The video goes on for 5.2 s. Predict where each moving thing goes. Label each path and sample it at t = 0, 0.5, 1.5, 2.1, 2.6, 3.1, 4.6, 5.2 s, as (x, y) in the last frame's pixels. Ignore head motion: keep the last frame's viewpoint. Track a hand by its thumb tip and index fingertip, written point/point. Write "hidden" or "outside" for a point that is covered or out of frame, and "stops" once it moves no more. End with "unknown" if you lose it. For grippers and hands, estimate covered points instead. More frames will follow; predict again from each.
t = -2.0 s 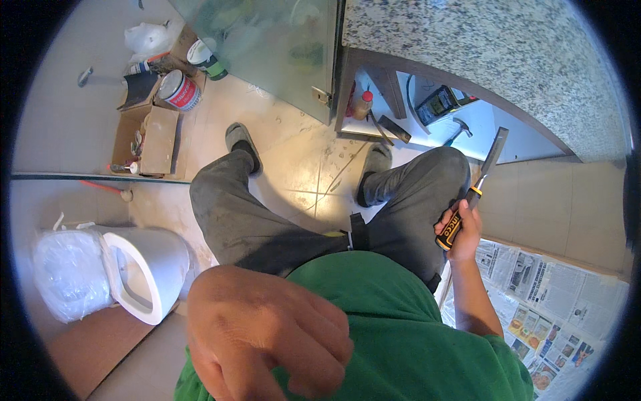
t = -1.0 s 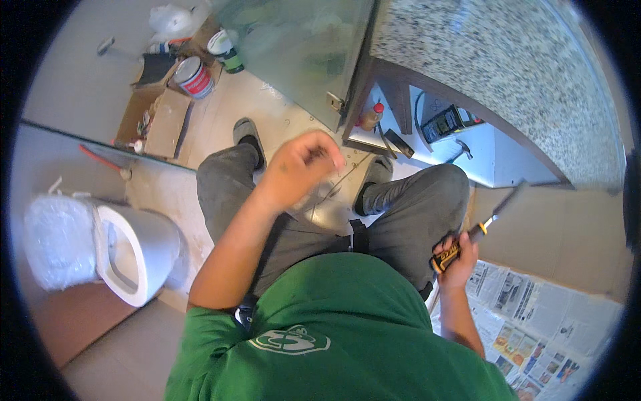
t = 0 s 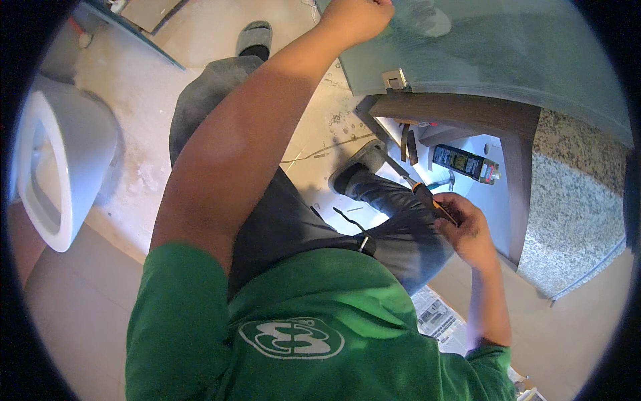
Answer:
chisel with black and orange handle: (418, 187) (411, 103) (412, 96) (412, 95) (418, 96) (416, 98) (427, 105) (432, 104)
frosted glass door: (481, 50) (468, 43) (449, 31) (447, 30) (449, 30) (446, 31) (416, 12) (416, 12)
left hand: (390, 7)/(381, 9) outside outside outside outside outside (415, 97)/(435, 113) (426, 102)/(446, 110)
right hand: (434, 223)/(434, 201) (436, 115)/(426, 101) (418, 96)/(422, 92) (418, 91)/(425, 87) (425, 91)/(434, 88) (424, 95)/(431, 91) (438, 101)/(438, 98) (442, 103)/(444, 97)

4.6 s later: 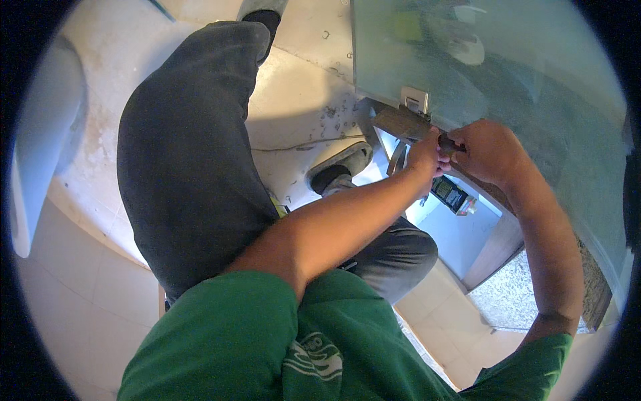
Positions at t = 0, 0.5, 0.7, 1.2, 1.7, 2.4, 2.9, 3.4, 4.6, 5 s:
chisel with black and orange handle: (444, 143) (450, 146) (446, 145) (439, 136) (444, 138) (439, 139) (440, 138) (435, 137) (443, 138) (435, 132)
left hand: (432, 127)/(443, 147) (440, 136)/(457, 151) (438, 135)/(452, 150) (433, 128)/(446, 142) (438, 134)/(452, 142) (438, 133)/(446, 143) (435, 129)/(446, 142) (434, 130)/(443, 142) (435, 126)/(453, 142) (433, 121)/(448, 135)
right hand: (461, 152)/(461, 147) (467, 160)/(469, 152) (461, 156)/(462, 149) (450, 144)/(455, 141) (455, 145)/(460, 142) (446, 147)/(450, 143) (449, 147)/(454, 143) (443, 147)/(445, 140) (452, 149)/(454, 144) (445, 145)/(447, 139)

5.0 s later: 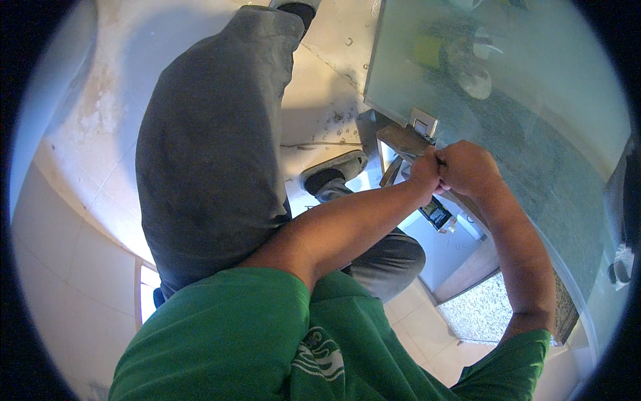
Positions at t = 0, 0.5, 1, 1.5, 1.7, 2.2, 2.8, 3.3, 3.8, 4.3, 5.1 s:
chisel with black and orange handle: (438, 158) (443, 161) (446, 163) (443, 165) (443, 166) (444, 164) (435, 166) (442, 162) (442, 130) (450, 158) (457, 163)
left hand: (436, 147)/(448, 163) (449, 157)/(451, 166) (450, 155)/(454, 170) (439, 152)/(450, 171) (442, 155)/(451, 172) (448, 160)/(453, 171) (441, 163)/(441, 169) (444, 151)/(445, 168) (394, 162)/(390, 140) (385, 170)/(398, 146) (394, 176)/(406, 152)
right hand: (447, 173)/(448, 167) (452, 178)/(452, 168) (455, 172)/(456, 168) (449, 176)/(452, 171) (450, 176)/(451, 172) (451, 173)/(454, 169) (438, 175)/(443, 170) (443, 175)/(444, 167) (460, 157)/(461, 139) (462, 187)/(467, 170) (468, 192)/(473, 175)

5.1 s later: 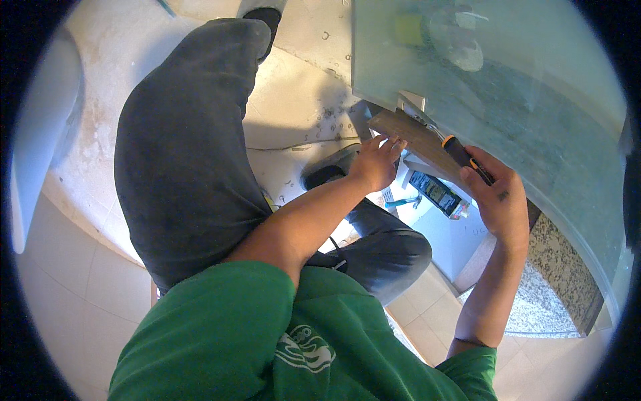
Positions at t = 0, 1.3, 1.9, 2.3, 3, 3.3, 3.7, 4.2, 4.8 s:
chisel with black and orange handle: (448, 141) (429, 142) (431, 143) (428, 142) (423, 146) (398, 159) (426, 144) (438, 148) (434, 142)
left hand: (392, 165)/(402, 139) (421, 127)/(432, 149) (428, 129)/(441, 142) (430, 133)/(436, 143) (423, 136)/(430, 147) (408, 158)/(408, 160) (416, 131)/(431, 152) (430, 134)/(442, 154) (436, 136)/(439, 144)
right hand: (464, 171)/(468, 153) (439, 148)/(442, 147) (438, 151)/(438, 146) (434, 159)/(436, 147) (423, 153)/(431, 150) (399, 171)/(404, 160) (426, 157)/(427, 147) (441, 159)/(442, 150) (439, 158)/(440, 148)

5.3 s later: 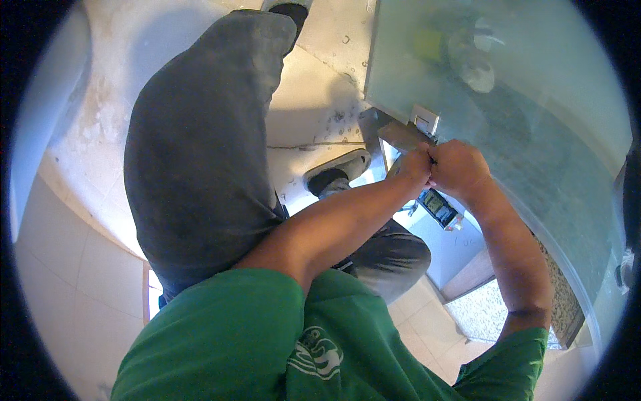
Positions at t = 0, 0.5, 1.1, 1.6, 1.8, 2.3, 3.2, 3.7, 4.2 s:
chisel with black and orange handle: (432, 160) (445, 161) (444, 156) (441, 159) (444, 158) (439, 160) (438, 158) (437, 158) (430, 156)
right hand: (435, 172)/(437, 162) (449, 183)/(453, 169) (450, 168)/(452, 163) (447, 177)/(447, 166) (448, 178)/(448, 166) (442, 174)/(446, 165) (444, 171)/(445, 163) (442, 176)/(446, 165) (434, 171)/(436, 160)

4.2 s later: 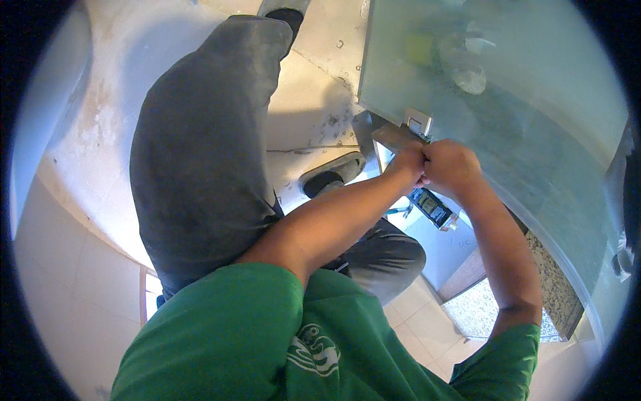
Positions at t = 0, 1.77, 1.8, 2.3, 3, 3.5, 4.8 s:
left hand: (430, 154)/(431, 163) (423, 157)/(423, 165) (419, 155)/(420, 164) (422, 142)/(430, 157) (425, 147)/(426, 151) (425, 152)/(423, 159) (431, 153)/(428, 158)

